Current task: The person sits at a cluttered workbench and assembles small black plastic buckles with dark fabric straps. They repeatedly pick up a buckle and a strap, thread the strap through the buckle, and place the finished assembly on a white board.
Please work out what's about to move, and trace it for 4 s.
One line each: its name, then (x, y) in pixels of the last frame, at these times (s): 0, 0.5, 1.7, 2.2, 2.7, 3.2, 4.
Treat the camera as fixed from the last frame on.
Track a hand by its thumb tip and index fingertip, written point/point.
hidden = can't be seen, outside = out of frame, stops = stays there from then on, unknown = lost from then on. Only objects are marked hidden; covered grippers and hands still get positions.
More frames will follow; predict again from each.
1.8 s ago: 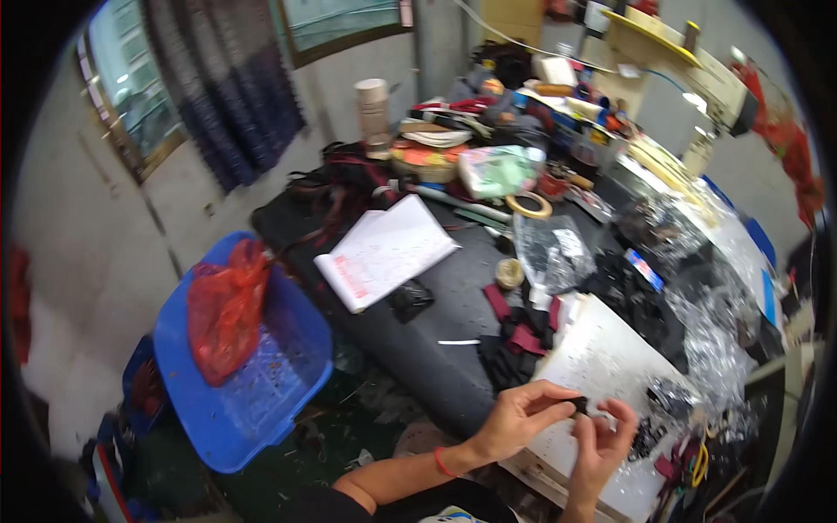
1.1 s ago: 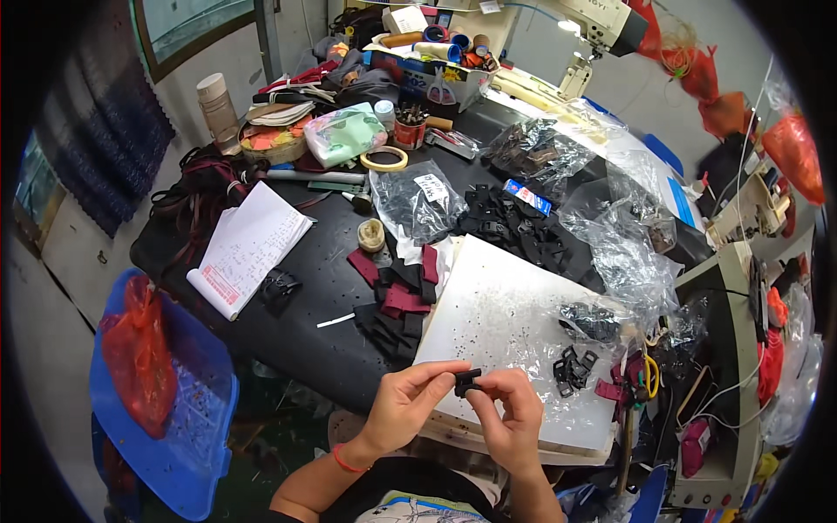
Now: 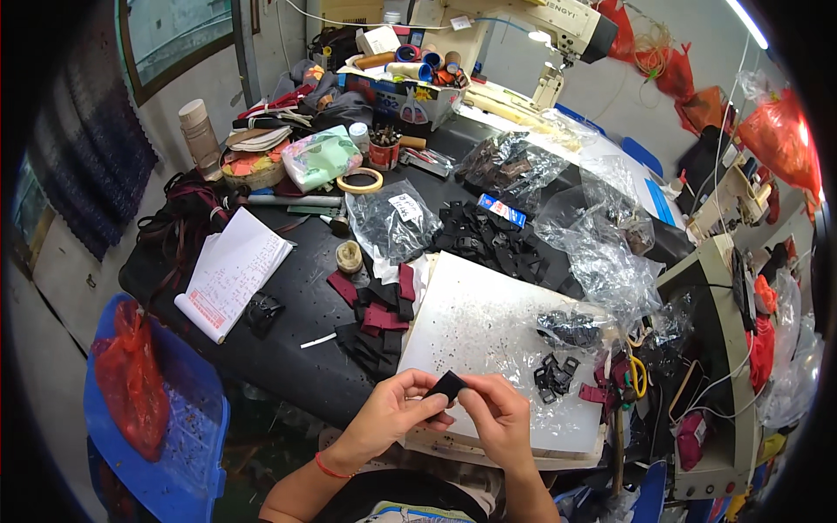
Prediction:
black fabric strap: (446, 387) (450, 394) (427, 388) (428, 393) hidden hidden hidden
black plastic buckle: hidden hidden hidden hidden hidden (554, 365) (467, 387)
left hand: (442, 394)/(450, 391) (456, 405)/(463, 403) (420, 387)/(424, 374) (417, 394)/(425, 382) (450, 388)/(456, 368) (466, 407)/(472, 394) (452, 376)/(461, 376)
right hand: (468, 389)/(461, 378) (468, 391)/(467, 390) (447, 392)/(448, 393) (446, 396)/(451, 391) (483, 373)/(494, 353) (551, 369)/(561, 356) (472, 384)/(475, 372)

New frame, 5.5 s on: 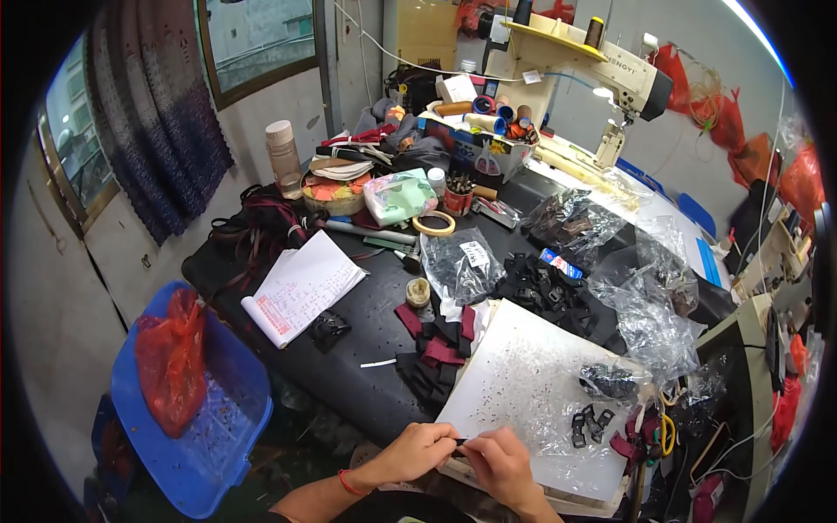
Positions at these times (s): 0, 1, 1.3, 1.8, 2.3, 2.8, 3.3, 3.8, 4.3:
black plastic buckle: (460, 442) (495, 418) (474, 434) (487, 427) (486, 428) (492, 416) (503, 417) (491, 439) (491, 438)
black fabric strap: hidden (378, 339) (478, 407) (485, 421) (485, 423) (482, 422) (482, 415) (507, 427) (488, 431)
left hand: (452, 441)/(457, 447) (373, 333)/(377, 319) (462, 400)/(470, 391) (477, 430)/(484, 413) (472, 425)/(483, 414) (469, 418)/(481, 411) (474, 423)/(485, 407) (474, 447)/(477, 438) (475, 433)/(489, 420)
right hand: (462, 452)/(469, 440) (478, 441)/(488, 428) (480, 436)/(486, 426) (487, 431)/(495, 418) (483, 436)/(490, 418) (482, 430)/(494, 420) (495, 433)/(516, 421) (497, 438)/(520, 418) (490, 446)/(501, 436)

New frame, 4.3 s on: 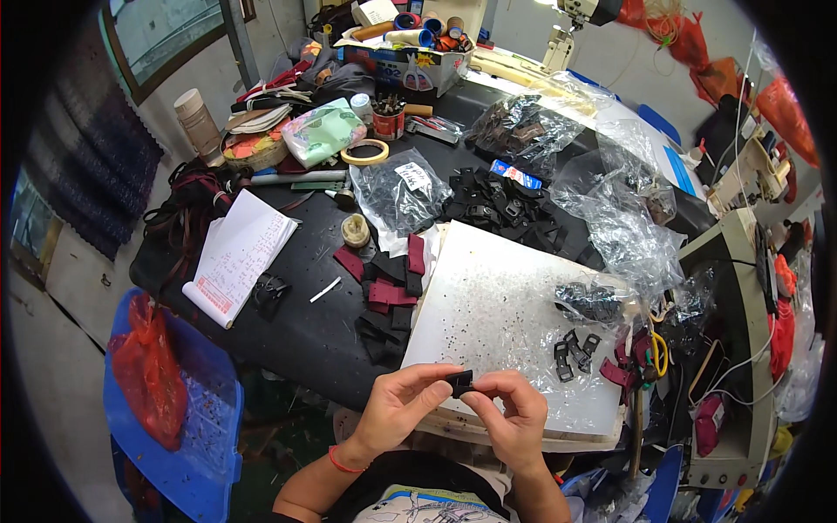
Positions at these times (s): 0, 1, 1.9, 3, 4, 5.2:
black plastic buckle: (464, 388) (468, 388) hidden hidden (482, 361) hidden
black fabric strap: (459, 380) (474, 380) (455, 364) (454, 373) (466, 363) hidden
left hand: (444, 386)/(458, 367) (458, 383)/(467, 361) (450, 372)/(450, 362) (443, 386)/(452, 360) (453, 371)/(468, 351) (401, 356)/(403, 342)
right hand: (466, 397)/(476, 384) (479, 381)/(481, 372) (459, 366)/(464, 367) (468, 365)/(479, 366) (491, 359)/(484, 342) (549, 366)/(568, 341)

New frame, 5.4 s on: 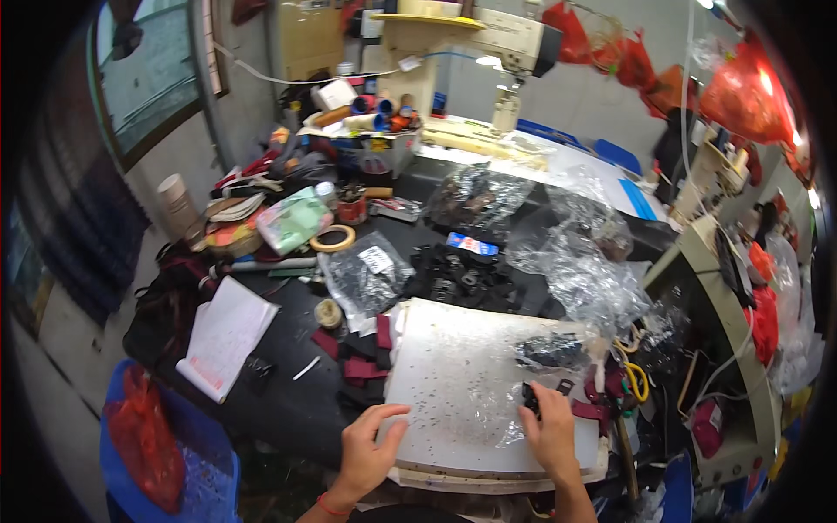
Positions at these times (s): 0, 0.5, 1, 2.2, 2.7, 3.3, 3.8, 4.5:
black plastic buckle: (530, 399) (440, 446) (414, 441) (399, 461) (457, 418) (426, 435) (426, 427) (428, 441)
black fabric strap: hidden hidden hidden hidden hidden (424, 419) (430, 421) (449, 429)
left hand: (401, 422)/(403, 409) (439, 427)/(451, 422) (415, 420)/(417, 423) (402, 457)/(407, 458) (344, 379)/(334, 389) (408, 417)/(415, 404) (416, 420)/(423, 408) (432, 452)/(440, 427)
right hand: (523, 412)/(538, 387) (449, 437)/(451, 417) (444, 441)/(443, 426) (427, 469)/(421, 453) (455, 445)/(461, 434) (435, 443)/(442, 433) (437, 433)/(439, 423) (452, 441)/(465, 425)

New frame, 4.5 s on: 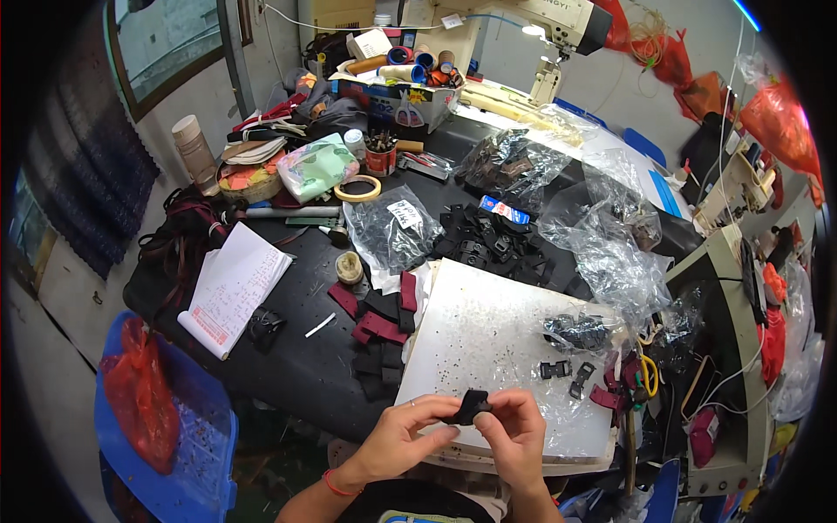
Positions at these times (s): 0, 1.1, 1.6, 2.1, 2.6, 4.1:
black fabric strap: (472, 404) (455, 416) (449, 410) (453, 411) (447, 416) (443, 415)
left hand: (451, 428)/(462, 401) (445, 419)/(455, 405) (435, 407)/(444, 402) (450, 426)/(449, 385) (453, 418)/(456, 408) (437, 431)/(442, 399)
right hand: (474, 417)/(490, 401) (456, 427)/(460, 411) (455, 422)/(459, 411) (461, 415)/(466, 406) (469, 418)/(468, 396) (460, 397)/(470, 401)

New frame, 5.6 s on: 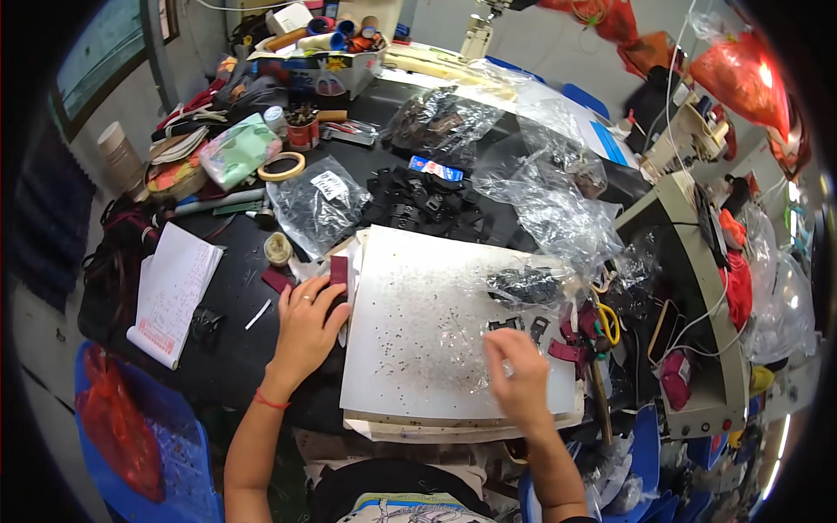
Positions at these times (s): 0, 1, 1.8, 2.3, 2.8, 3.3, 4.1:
black plastic buckle: (505, 327) (296, 374) (344, 355) (378, 384) (383, 358) (390, 410) (438, 357)
left hand: (349, 309)/(343, 289) (312, 358)/(329, 382) (330, 348)/(345, 373) (372, 373)/(377, 399) (379, 374)/(389, 365) (378, 407)/(376, 418) (307, 286)/(305, 276)
right hand: (484, 348)/(488, 331) (395, 359)/(408, 302) (369, 454)/(356, 419) (406, 401)/(402, 377) (398, 402)/(397, 392) (405, 420)/(396, 401) (420, 388)/(423, 370)

